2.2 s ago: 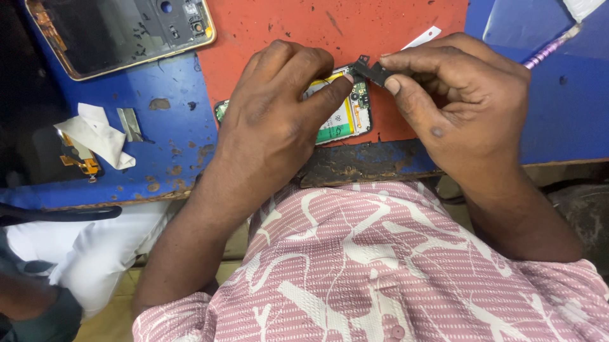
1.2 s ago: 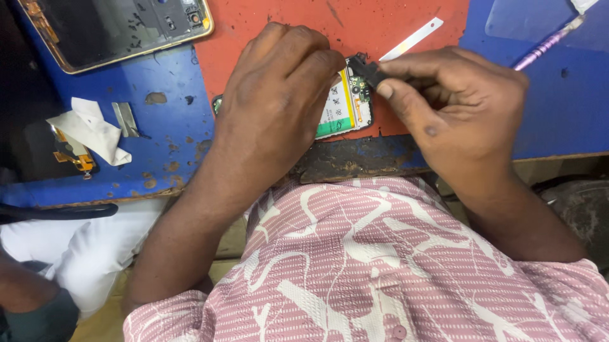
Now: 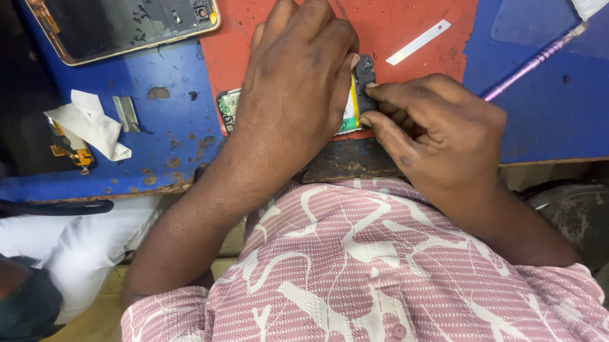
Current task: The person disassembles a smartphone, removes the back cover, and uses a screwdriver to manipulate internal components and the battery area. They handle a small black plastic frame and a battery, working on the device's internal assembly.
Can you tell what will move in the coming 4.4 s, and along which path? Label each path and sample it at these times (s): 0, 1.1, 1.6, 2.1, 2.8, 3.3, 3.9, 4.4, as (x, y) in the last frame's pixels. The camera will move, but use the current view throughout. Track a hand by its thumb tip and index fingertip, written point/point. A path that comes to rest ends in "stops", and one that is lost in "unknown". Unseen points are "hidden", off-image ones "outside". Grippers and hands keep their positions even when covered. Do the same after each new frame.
small black plastic frame: (366, 89) (357, 89) (359, 99) (356, 96) (360, 85) (360, 97) stops
purple screwdriver: (528, 66) (528, 66) (528, 66) (528, 66) (528, 66) (531, 57) (572, 42) outside
left hand: (351, 62)/(349, 50) (326, 62)/(338, 36) (280, 80)/(300, 59) (335, 129)/(347, 106) (342, 123)/(350, 98) (343, 135)/(349, 111) (346, 142)/(355, 123) (351, 158)/(358, 135)
right hand: (369, 115)/(377, 88) (366, 135)/(355, 98) (364, 135)/(364, 112) (378, 133)/(368, 124) (376, 134)/(365, 119) (518, 81)/(504, 76) outside/(570, 42) outside

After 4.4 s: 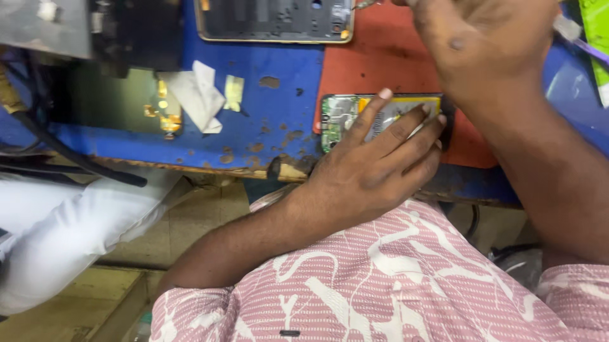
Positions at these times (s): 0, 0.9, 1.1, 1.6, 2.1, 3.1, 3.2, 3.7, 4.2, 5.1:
purple screwdriver: (369, 3) (501, 69) (519, 92) (558, 109) (540, 117) (491, 119) (486, 120) (451, 112) (469, 111) (506, 108)
left hand: (414, 169)/(426, 151) (408, 118)/(394, 71) (431, 120)/(427, 105) (431, 117)/(433, 110) (428, 122)/(434, 115) (411, 122)/(407, 115) (410, 124)/(407, 117) (410, 122)/(409, 113) (411, 124)/(411, 116) (419, 129)/(414, 120)
right hand: outside/(422, 16) (478, 74)/(556, 45) (494, 93)/(572, 80) (528, 115)/(607, 97) (497, 125)/(570, 119) (462, 126)/(505, 125) (459, 128)/(499, 126) (443, 131)/(477, 116) (446, 134)/(474, 129) (463, 120)/(503, 98)

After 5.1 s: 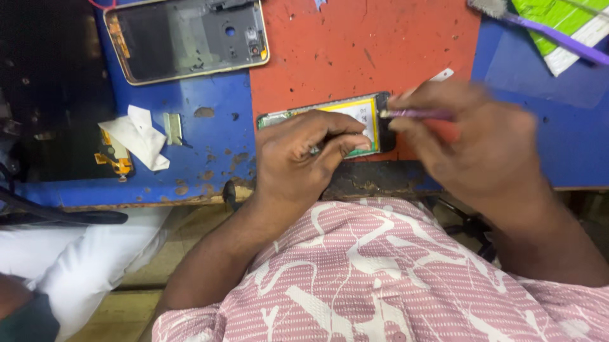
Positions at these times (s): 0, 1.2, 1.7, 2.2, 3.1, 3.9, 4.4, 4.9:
purple screwdriver: (423, 114) (489, 124) (435, 125) (395, 119) (420, 113) (443, 132) (459, 133) (431, 134)
left hand: (361, 137)/(354, 129) (359, 136)/(356, 132) (360, 141)/(358, 134) (359, 142)/(359, 136) (370, 145)/(357, 137) (366, 140)/(360, 136) (350, 131)/(346, 124) (341, 125)/(346, 118)
right hand: (401, 123)/(430, 98) (439, 120)/(477, 111) (415, 118)/(444, 124) (395, 125)/(424, 108) (396, 124)/(426, 101) (414, 138)/(470, 112) (430, 129)/(483, 115) (412, 133)/(439, 127)

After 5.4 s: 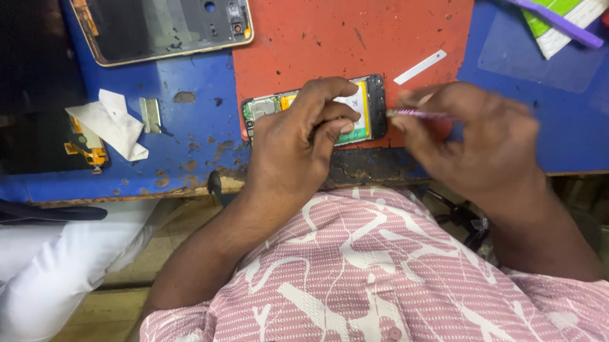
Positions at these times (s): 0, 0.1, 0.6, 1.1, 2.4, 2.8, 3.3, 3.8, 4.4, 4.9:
purple screwdriver: (423, 114) (421, 114) (410, 113) (460, 118) (466, 134) (411, 148) (395, 142) (401, 143) (391, 139) (440, 141)
left hand: (345, 119)/(349, 86) (349, 122)/(351, 86) (349, 126)/(349, 82) (352, 124)/(359, 85) (348, 125)/(353, 85) (344, 124)/(349, 82) (345, 125)/(348, 84) (347, 128)/(347, 84) (354, 129)/(347, 88) (359, 138)/(357, 88)
right hand: (397, 120)/(437, 98) (401, 128)/(427, 117) (400, 125)/(429, 113) (425, 121)/(489, 99) (427, 133)/(473, 117) (397, 149)/(427, 143) (392, 151)/(416, 143) (382, 149)/(416, 144) (390, 156)/(409, 145) (411, 139)/(470, 115)

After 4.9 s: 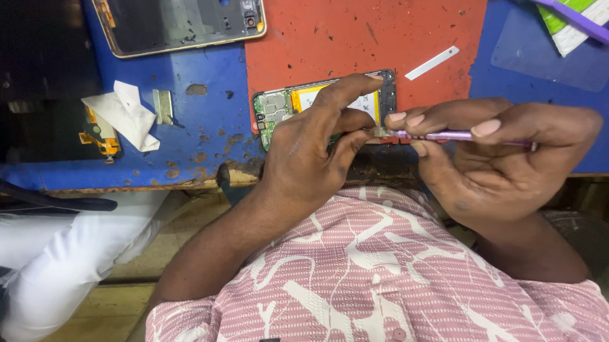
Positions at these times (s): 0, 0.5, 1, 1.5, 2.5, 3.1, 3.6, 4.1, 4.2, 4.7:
purple screwdriver: (453, 136) (450, 133) (493, 111) (482, 110) (444, 80) (440, 80) (442, 70) (407, 82) (427, 73) (477, 92)
left hand: (370, 133)/(371, 81) (371, 133)/(370, 82) (365, 127)/(363, 75) (376, 127)/(376, 100) (371, 126)/(373, 113) (370, 126)/(373, 113) (360, 128)/(373, 111) (364, 123)/(370, 111) (367, 122)/(371, 111) (367, 121)/(363, 113)
right hand: (423, 134)/(486, 109) (418, 134)/(481, 111) (453, 104)/(497, 88) (441, 105)/(480, 81) (415, 78)/(460, 61) (408, 82)/(454, 53) (407, 84)/(440, 65) (408, 75)/(443, 50) (407, 79)/(433, 57) (439, 97)/(503, 63)

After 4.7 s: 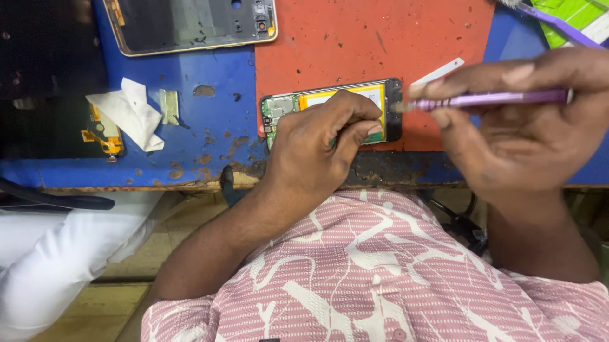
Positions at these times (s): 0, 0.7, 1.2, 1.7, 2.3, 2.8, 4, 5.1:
purple screwdriver: (485, 99) (466, 118) (439, 119) (435, 115) (431, 109) hidden (453, 123) (460, 94)
left hand: (374, 125)/(371, 116) (377, 126)/(379, 103) (369, 118)/(371, 84) (369, 119)/(371, 89) (372, 128)/(374, 86) (371, 128)/(380, 81) (373, 130)/(383, 68) (363, 120)/(370, 55)
right hand: (447, 103)/(512, 71) (425, 121)/(505, 91) (419, 114)/(453, 113) (406, 123)/(437, 108) (406, 116)/(439, 89) (408, 126)/(432, 116) (429, 126)/(493, 104) (438, 87)/(461, 94)

